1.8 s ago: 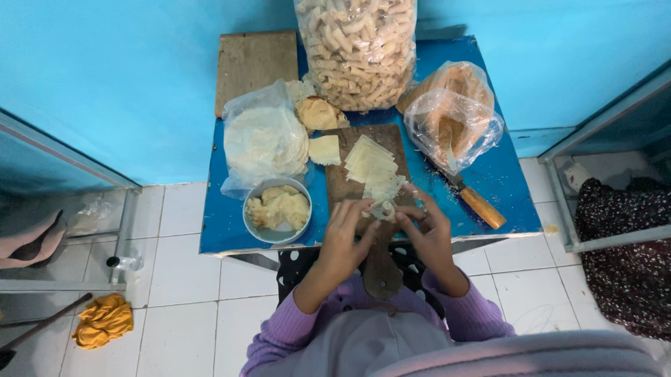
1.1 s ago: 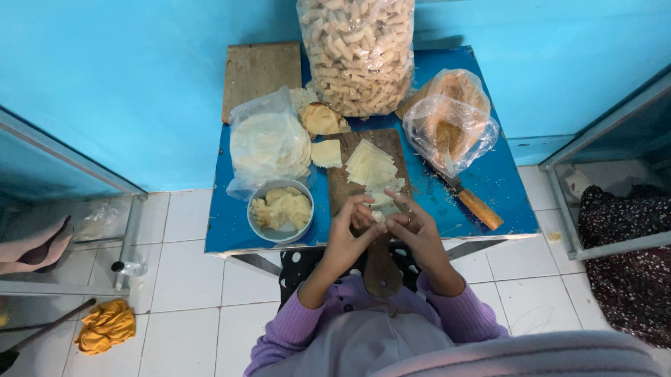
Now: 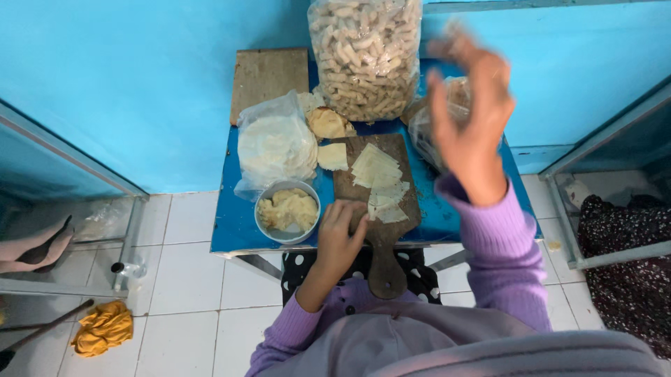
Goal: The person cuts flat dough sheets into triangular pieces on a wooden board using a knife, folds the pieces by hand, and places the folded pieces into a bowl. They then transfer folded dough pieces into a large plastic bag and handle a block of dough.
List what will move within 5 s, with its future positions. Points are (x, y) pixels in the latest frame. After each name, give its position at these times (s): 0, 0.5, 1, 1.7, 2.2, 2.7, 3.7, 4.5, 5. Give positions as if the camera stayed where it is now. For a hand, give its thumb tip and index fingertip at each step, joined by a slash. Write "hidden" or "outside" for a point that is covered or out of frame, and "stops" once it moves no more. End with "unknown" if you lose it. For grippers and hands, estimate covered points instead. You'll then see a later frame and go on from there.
small plastic spoon: (446, 172) (446, 172) (446, 172) (446, 172) (446, 172) (450, 170) (453, 146) (472, 156) (473, 157)
left hand: (366, 217)/(363, 205) (377, 214)/(371, 210) (369, 219)/(366, 214) (371, 217)/(365, 213) (366, 222)/(362, 219) (368, 219)/(359, 215) (373, 200)/(370, 191) (369, 201)/(374, 179) (367, 215)/(359, 204)
right hand: (439, 81)/(455, 46) (406, 216)/(401, 196) (401, 221)/(393, 204) (403, 225)/(392, 208) (406, 228)/(391, 210) (446, 182)/(458, 166) (462, 155)/(464, 146) (480, 155)/(489, 140) (502, 167)/(515, 148)

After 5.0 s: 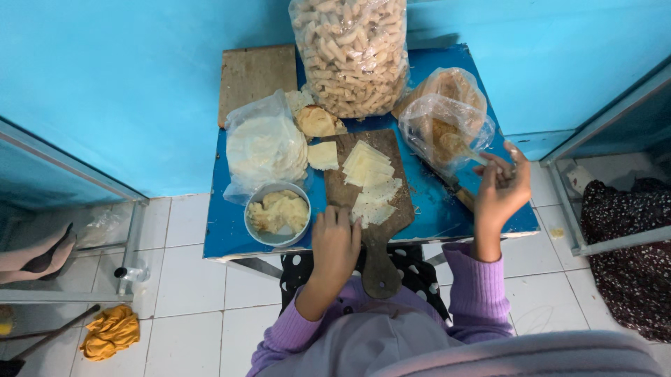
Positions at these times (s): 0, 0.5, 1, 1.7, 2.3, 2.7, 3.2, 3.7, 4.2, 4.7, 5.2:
small plastic spoon: (464, 151) (395, 202) (390, 204) (385, 206) (459, 155) (450, 157) stops
left hand: (359, 221)/(349, 210) (355, 224)/(347, 219) (358, 222)/(349, 211) (354, 220)/(348, 207) (360, 212)/(354, 201) (363, 216)/(364, 208) (365, 218)/(365, 212) stops
right hand: (493, 163)/(505, 142) (424, 195)/(424, 178) (420, 201)/(421, 183) (419, 210)/(419, 202) (462, 163)/(466, 143) (392, 214)/(398, 194) (390, 214)/(393, 188) (386, 212)/(390, 187) (385, 213)/(386, 183) (378, 218)/(378, 194) (378, 227)/(374, 198)

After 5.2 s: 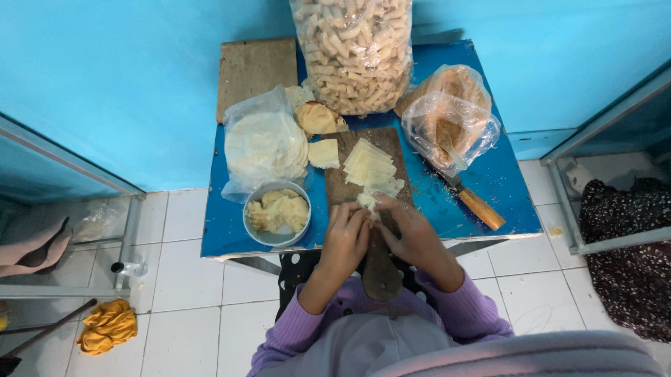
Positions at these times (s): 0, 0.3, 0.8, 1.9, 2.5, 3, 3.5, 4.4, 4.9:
triangular dough wrapper: (368, 204) (366, 204) (366, 202) (364, 200) (363, 200) (364, 198) (363, 183) hidden hidden
left hand: (367, 222)/(367, 213) (367, 229)/(367, 212) (366, 215)/(364, 210) (361, 214)/(361, 207) (358, 207)/(358, 198) (356, 200)/(354, 191) (357, 197)/(352, 176) (364, 202)/(356, 188) (365, 197)/(359, 188)
right hand: (379, 226)/(376, 197) (376, 221)/(366, 202) (375, 215)/(368, 189) (374, 206)/(359, 182) (370, 203)/(357, 183) (377, 198)/(361, 180) (374, 187)/(374, 161) outside (457, 154)/(473, 140)

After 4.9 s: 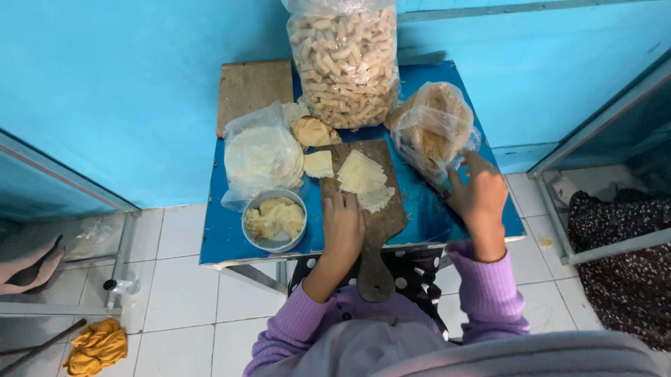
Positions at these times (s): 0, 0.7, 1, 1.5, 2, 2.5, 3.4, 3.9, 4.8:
small plastic spoon: (449, 165) (449, 148) (439, 143) (453, 152) (395, 197) (380, 207) (446, 165) stops
triangular dough wrapper: (376, 199) (376, 199) (382, 196) (374, 205) (365, 211) (367, 212) (370, 212) (367, 210) (364, 206)
left hand: (360, 207)/(354, 199) (362, 205)/(356, 198) (368, 192)/(360, 187) (359, 206)/(351, 188) (349, 221)/(337, 199) (350, 216)/(339, 201) (352, 217)/(350, 207) (357, 223)/(356, 213) (361, 222)/(359, 210)
right hand: (447, 166)/(461, 152) (453, 157)/(462, 140) (448, 157)/(451, 142) (478, 156)/(481, 142) (426, 192)/(425, 181) (411, 210)/(412, 195) (425, 188)/(432, 172) (380, 216)/(388, 188) (371, 221)/(374, 197)

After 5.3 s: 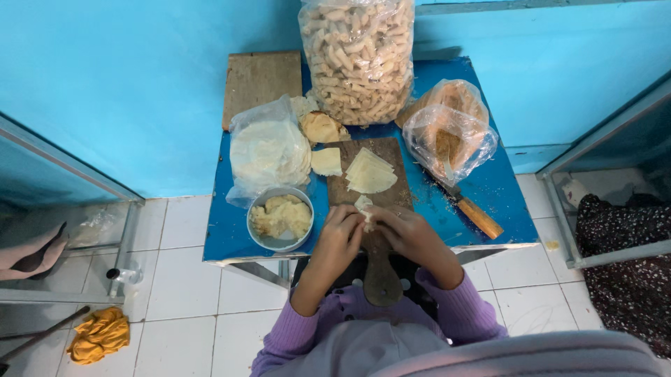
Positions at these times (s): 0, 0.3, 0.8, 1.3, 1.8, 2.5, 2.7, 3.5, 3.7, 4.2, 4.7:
triangular dough wrapper: (365, 208) (364, 208) (365, 209) (364, 207) (366, 205) (363, 197) (362, 190) (473, 70) hidden hidden hidden
left hand: (363, 225)/(363, 219) (362, 226)/(362, 219) (357, 217)/(357, 208) (361, 220)/(362, 214) (359, 210)/(361, 207) (354, 199)/(356, 188) (354, 197)/(356, 183) (362, 191)/(355, 176) (358, 191)/(350, 178) stops
right hand: (377, 230)/(373, 211) (375, 217)/(374, 195) (374, 215)/(372, 195) (372, 218)/(364, 195) (372, 213)/(365, 185) (370, 207)/(364, 181) (369, 197)/(367, 169) (458, 71)/(501, 58) (447, 51)/(479, 12) (392, 166)/(393, 148) (331, 140)/(319, 126)

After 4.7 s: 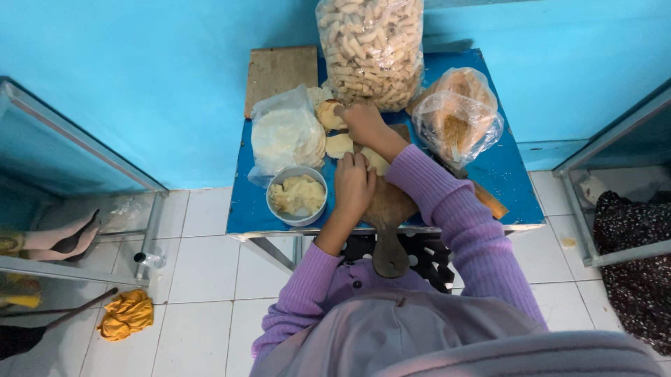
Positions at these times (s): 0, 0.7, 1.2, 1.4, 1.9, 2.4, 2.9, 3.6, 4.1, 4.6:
small plastic spoon: (457, 156) hidden hidden hidden hidden (462, 154) (465, 130) (476, 133) (431, 166) (394, 186)
triangular dough wrapper: hidden hidden hidden hidden (381, 155) (381, 156) (379, 185) (374, 186) stops
left hand: (374, 170)/(366, 165) (375, 171)/(366, 165) (375, 171)/(366, 166) (375, 171)/(367, 165) (371, 170)/(362, 163) (370, 165)/(360, 150) (365, 193)/(355, 163) (358, 193)/(352, 187) stops
right hand: (347, 125)/(335, 110) (350, 79)/(333, 57) (380, 39)/outside (369, 86)/(342, 55) (414, 87)/(423, 39) (454, 158)/(471, 136) (468, 130)/(472, 114) (500, 133)/(501, 119) (463, 167)/(465, 154) (420, 184)/(421, 169)

